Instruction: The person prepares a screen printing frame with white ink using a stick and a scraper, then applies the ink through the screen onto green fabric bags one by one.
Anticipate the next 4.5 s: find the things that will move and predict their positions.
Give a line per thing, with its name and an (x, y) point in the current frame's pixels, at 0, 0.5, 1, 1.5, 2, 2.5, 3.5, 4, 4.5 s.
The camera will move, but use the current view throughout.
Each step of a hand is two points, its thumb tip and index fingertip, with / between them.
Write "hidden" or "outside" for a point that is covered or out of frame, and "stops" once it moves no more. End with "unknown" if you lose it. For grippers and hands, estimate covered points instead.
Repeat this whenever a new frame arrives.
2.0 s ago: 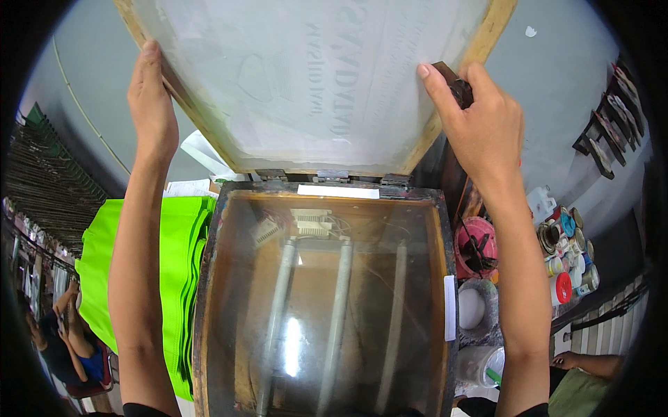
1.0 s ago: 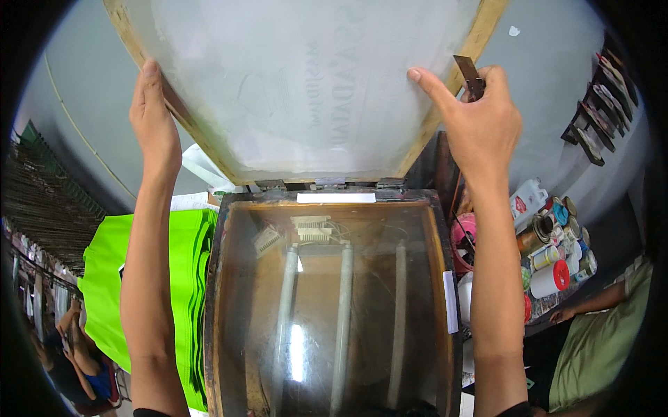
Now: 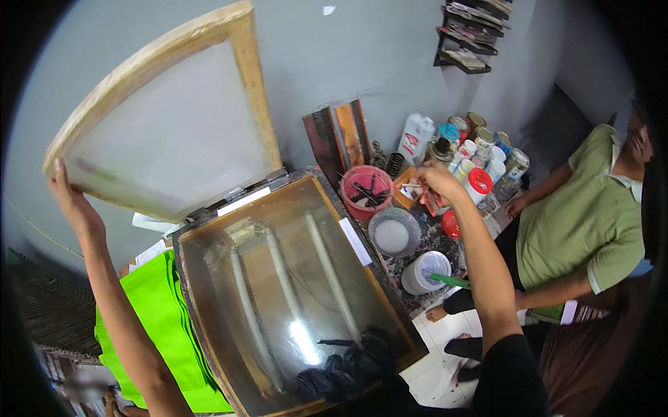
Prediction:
wooden screen printing frame: (170, 130) (171, 205) (220, 265) (221, 254) (240, 277) (243, 285) (253, 287) (248, 290) (264, 279)
small dark scraper: (417, 179) (400, 162) (371, 156) hidden hidden hidden hidden hidden hidden
dark cloth rag: (350, 370) (350, 370) (350, 370) (326, 372) (462, 242) (468, 230) hidden hidden hidden
white smartphone: hidden (136, 338) (136, 338) (136, 338) (136, 338) (136, 338) (136, 338) (136, 338) (143, 325)
metal-handled squeegee: hidden hidden (216, 201) (216, 201) (216, 201) (216, 201) (208, 203) (204, 211) (204, 211)
left hand: (59, 167)/(60, 158) (71, 295)/(70, 274) (129, 364)/(142, 331) (128, 348)/(160, 319) (175, 385)/(187, 359) (193, 401)/(192, 375) (248, 384)/(265, 379) (272, 381)/(283, 376) (301, 387)/(304, 372)
right hand: (413, 171)/(412, 169) (400, 168)/(396, 171) (364, 169)/(372, 149) (344, 389)/(330, 374) (479, 244)/(484, 228) (471, 221)/(474, 212) (244, 184)/(240, 158) (166, 333)/(158, 302) (156, 349)/(147, 315)

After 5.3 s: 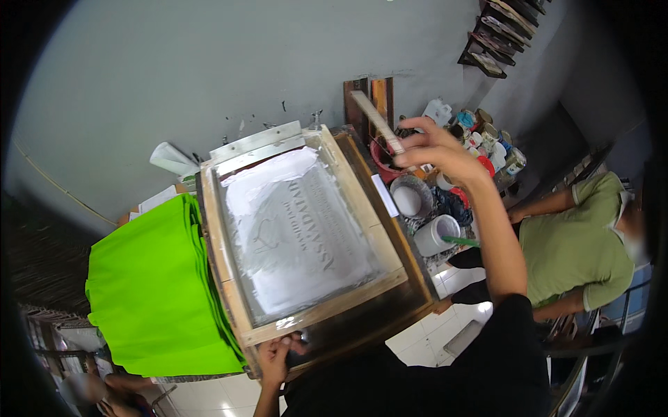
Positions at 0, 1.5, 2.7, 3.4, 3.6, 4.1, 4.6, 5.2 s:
wooden screen printing frame: (299, 229) (292, 234) (292, 233) (293, 232) (295, 232) (298, 233) (298, 234) (256, 142)
white smartphone: (377, 122) (432, 164) stops
metal-handled squeegee: (257, 146) (254, 147) (247, 152) (254, 160) (255, 166) (275, 236) (308, 300) (191, 89)
green fabric bag: (151, 292) (151, 292) (151, 292) (151, 292) (151, 292) (151, 292) (151, 292) (158, 308)
left hand: (289, 338)/(293, 334) (292, 335)/(296, 337) (298, 335)/(303, 337) (296, 334)/(300, 336) (295, 333)/(299, 335) (292, 329)/(297, 332) (288, 326)/(296, 330) (221, 331)/(204, 317)
right hand: (404, 163)/(405, 130) (274, 148)/(274, 127) (284, 140)/(282, 133) (273, 152)/(278, 143) (275, 160)/(280, 151) (298, 221)/(305, 211) (347, 285)/(339, 280) (312, 43)/(316, 23)

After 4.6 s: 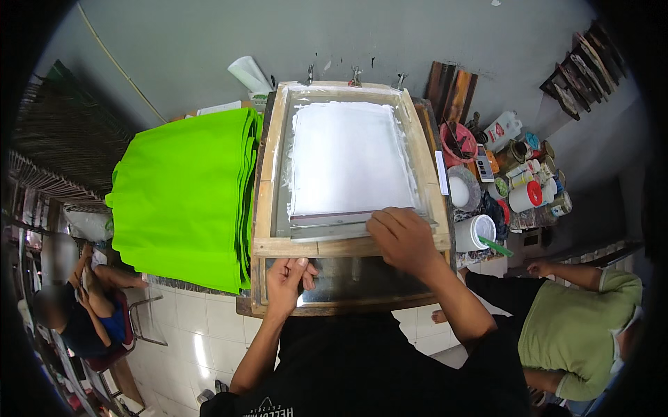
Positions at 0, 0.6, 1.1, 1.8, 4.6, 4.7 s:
wooden screen printing frame: (350, 167) (361, 62) (372, 33) (351, 32) hidden (351, 33)
metal-handled squeegee: (342, 223) outside outside hidden hidden hidden
green fabric bag: (183, 196) (180, 204) (182, 201) (317, 195) (328, 188) (329, 189)
left hand: (304, 256)/(310, 264) (233, 244)/(221, 225) (174, 224)/(181, 221) (411, 235)/(412, 211) (420, 141)/(385, 100) (423, 134)/(386, 95)
right hand: (379, 232)/(374, 222) outside outside outside unknown

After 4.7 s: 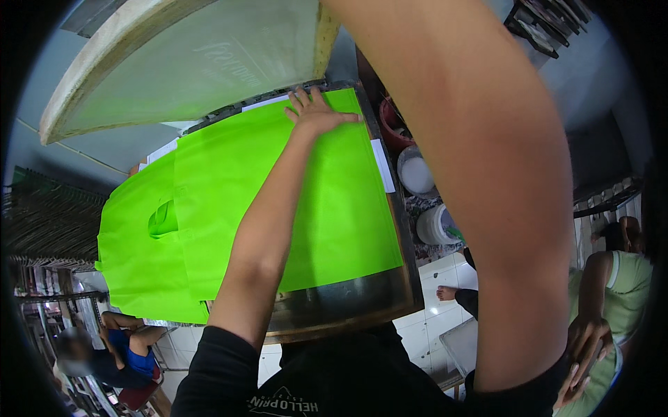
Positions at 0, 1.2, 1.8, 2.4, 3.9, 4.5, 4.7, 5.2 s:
wooden screen printing frame: (204, 57) (275, 193) stops
metal-handled squeegee: hidden (264, 249) (241, 117) (249, 122) (265, 223) (277, 270) (275, 266) (258, 145)
green fabric bag: (284, 200) (245, 208) stops
left hand: (362, 120)/(312, 86) (262, 302)/(274, 293) (255, 305)/(278, 293) (222, 136)/(219, 120) (236, 235)/(233, 228) (244, 290)/(244, 278) (241, 284)/(242, 272) (229, 158)/(227, 149)
right hand: outside (290, 254)/(289, 248) (261, 117)/(266, 105) (274, 124)/(288, 113) (287, 224)/(309, 213) (313, 273)/(316, 263) (309, 268)/(314, 260) (281, 144)/(295, 131)

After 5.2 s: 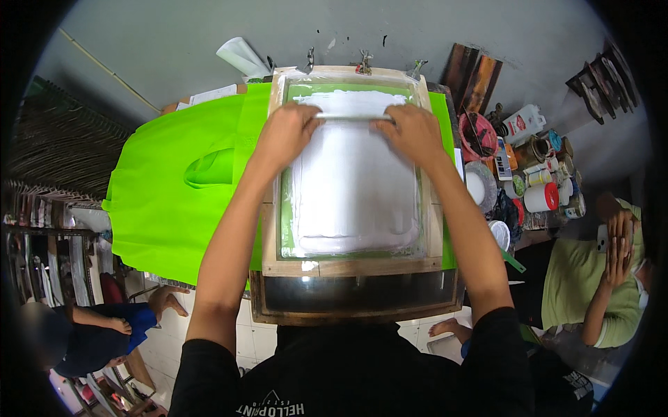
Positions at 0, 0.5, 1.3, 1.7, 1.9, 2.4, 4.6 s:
wooden screen printing frame: (353, 172) (353, 172) (353, 172) (353, 172) (353, 172) (352, 170) (382, 8)
metal-handled squeegee: (352, 118) (346, 87) (347, 182) (348, 244) (347, 251) (358, 248) hidden
green fabric bag: (162, 193) (162, 193) (162, 193) (162, 193) (162, 193) (162, 193) (213, 196)
left hand: (318, 122)/(316, 111) (318, 90)/(312, 81) (312, 186)/(308, 177) (310, 255)/(310, 243) (310, 270)/(312, 250) (299, 276)/(218, 238) (277, 246)/(279, 223)
right hand: (376, 125)/(389, 117) (364, 97)/(382, 89) (372, 186)/(390, 180) (377, 249)/(391, 240) (384, 259)/(390, 251) (413, 258)/(410, 242) unknown

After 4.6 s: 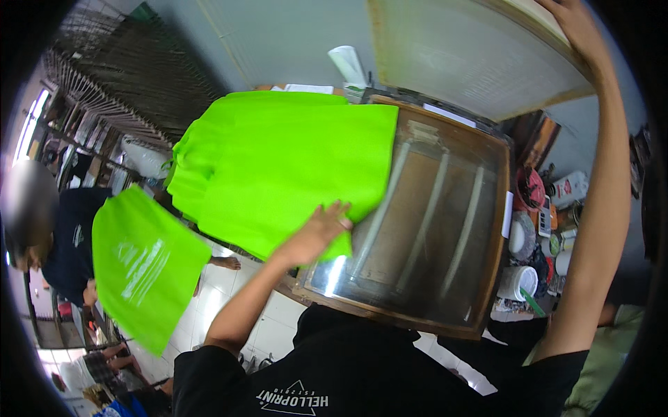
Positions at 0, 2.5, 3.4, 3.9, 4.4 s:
wooden screen printing frame: (475, 57) hidden (425, 187) stops
green fabric bag: (292, 172) (395, 194) (390, 187) stops
left hand: (346, 225)/(350, 211) (498, 173)/(478, 125) (384, 272)/(387, 277) (383, 274)/(385, 279) (381, 279)/(382, 278)

